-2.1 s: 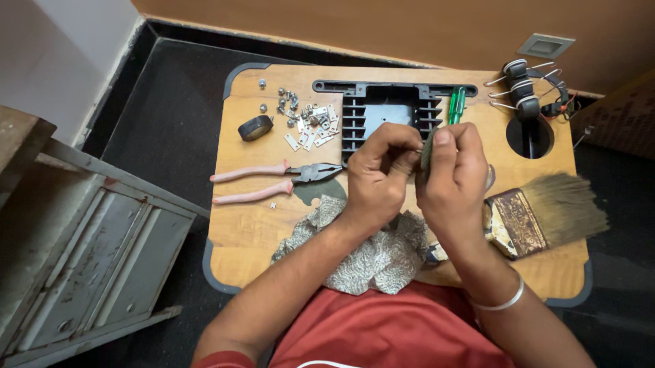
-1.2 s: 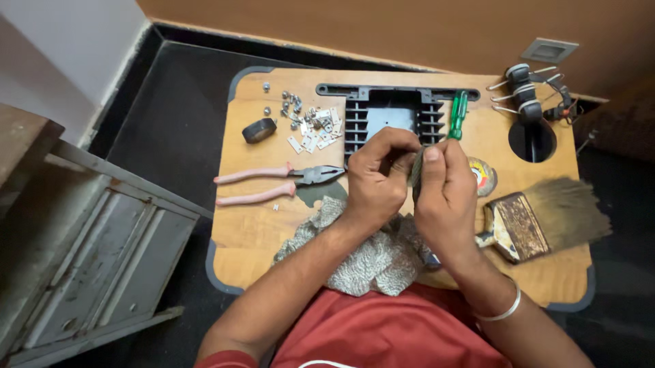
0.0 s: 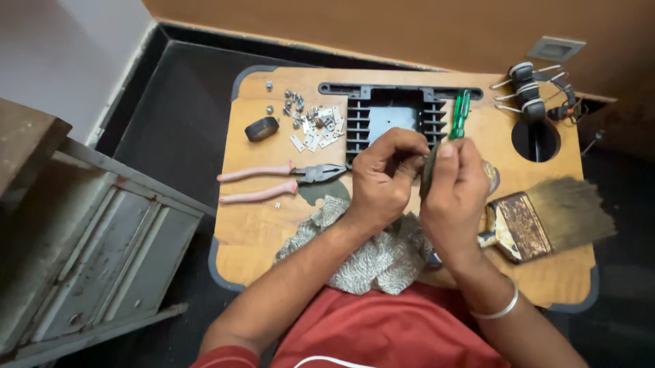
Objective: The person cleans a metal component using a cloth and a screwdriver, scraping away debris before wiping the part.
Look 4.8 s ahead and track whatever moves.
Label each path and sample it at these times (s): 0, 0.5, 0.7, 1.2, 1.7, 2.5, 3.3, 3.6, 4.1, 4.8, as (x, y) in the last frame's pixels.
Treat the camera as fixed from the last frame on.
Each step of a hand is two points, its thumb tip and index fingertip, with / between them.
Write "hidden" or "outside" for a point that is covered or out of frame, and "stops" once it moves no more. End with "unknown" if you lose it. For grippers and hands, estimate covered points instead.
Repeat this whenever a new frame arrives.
dark green folded sandpaper: (429, 166) (431, 158) (435, 152) (453, 164) (424, 170) (426, 181) (435, 166) (480, 145) (476, 172) (480, 174)
small flat metal plate: (426, 155) (425, 153) (427, 152) (424, 161) (422, 156) hidden (429, 165) (438, 170) (437, 167) (437, 174)
left hand: (422, 154)/(422, 149) (422, 152)/(422, 148) (423, 154)/(421, 150) (423, 163)/(421, 155) (420, 157)/(421, 151) (418, 162)/(423, 157) (423, 166)/(428, 162) (435, 171)/(435, 164) (437, 173)/(438, 161) (442, 180)/(445, 161)
right hand: (447, 140)/(438, 161) (447, 135)/(433, 158) (444, 143)/(431, 167) (468, 144)/(452, 169) (444, 144)/(434, 164) (444, 151)/(435, 175) (454, 143)/(443, 170) (487, 121)/(475, 146) (485, 162)/(467, 162) (461, 173)/(451, 168)

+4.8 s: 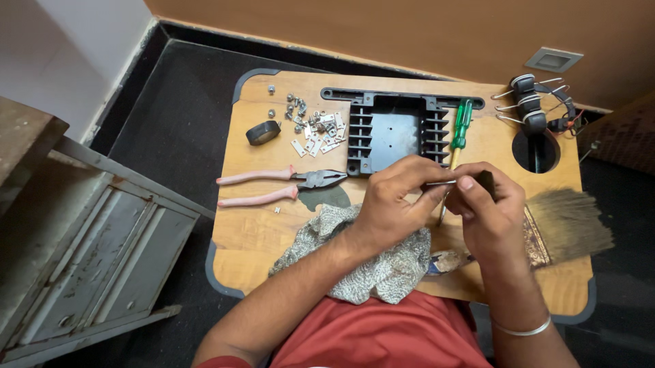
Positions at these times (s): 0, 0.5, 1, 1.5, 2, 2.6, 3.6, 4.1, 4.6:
dark green folded sandpaper: (485, 184) (478, 178) (476, 179) (486, 194) (482, 208) (488, 223) (461, 191) (449, 177) (450, 171)
small flat metal plate: (442, 183) (456, 188) (450, 182) (449, 184) (449, 177) (456, 184) (438, 180) (437, 175) (437, 174)
left hand: (447, 189)/(452, 171) (446, 192)/(452, 175) (446, 190)/(452, 176) (435, 180)/(443, 164) (435, 178)/(445, 168) (435, 180)/(448, 180) (429, 178)/(439, 178) (423, 167)/(439, 182) (429, 175)/(436, 174)
right hand: (466, 183)/(456, 177) (471, 178)/(453, 181) (467, 179)/(452, 180) (459, 194)/(455, 192) (457, 187)/(463, 184) (462, 187)/(471, 193) (475, 184)/(445, 174) (458, 178)/(452, 150) (461, 168)/(464, 147)

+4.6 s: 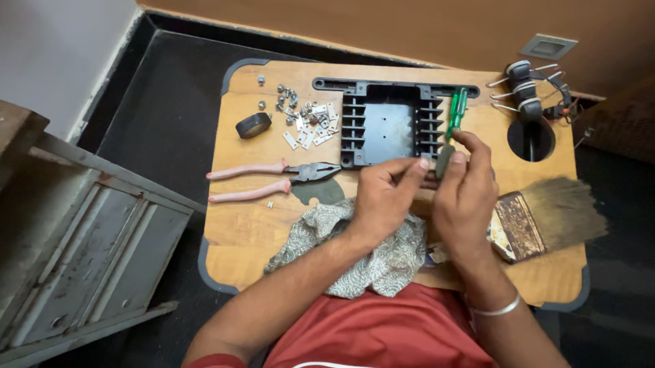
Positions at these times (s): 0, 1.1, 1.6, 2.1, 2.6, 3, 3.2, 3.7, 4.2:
small flat metal plate: (431, 165) (423, 161) (424, 159) stops
left hand: (423, 166)/(430, 165) (415, 162)/(424, 156) (415, 160)/(422, 156) (415, 161)/(424, 156) (414, 157)/(422, 151) (415, 157)/(423, 150) (415, 156)/(422, 149) (415, 157)/(423, 151) (414, 158)/(421, 155)
right hand: (455, 158)/(458, 137) (443, 159)/(452, 159) stops

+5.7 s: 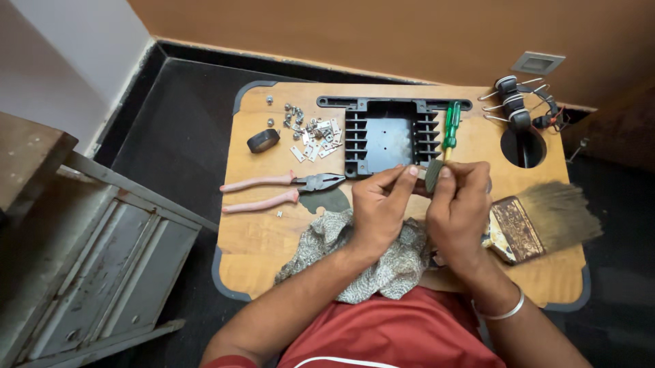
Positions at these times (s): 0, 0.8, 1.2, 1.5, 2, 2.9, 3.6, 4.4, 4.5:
dark green folded sandpaper: (433, 175) (433, 171) (431, 182) (423, 189) (422, 184) (432, 182) (437, 182) (426, 186) (444, 172)

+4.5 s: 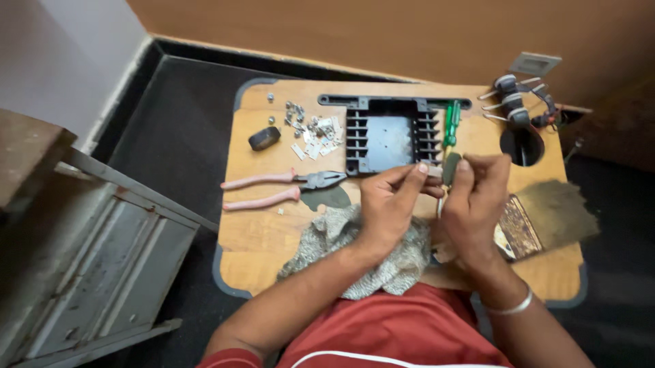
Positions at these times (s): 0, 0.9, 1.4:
dark green folded sandpaper: (450, 169) (429, 189) (432, 187)

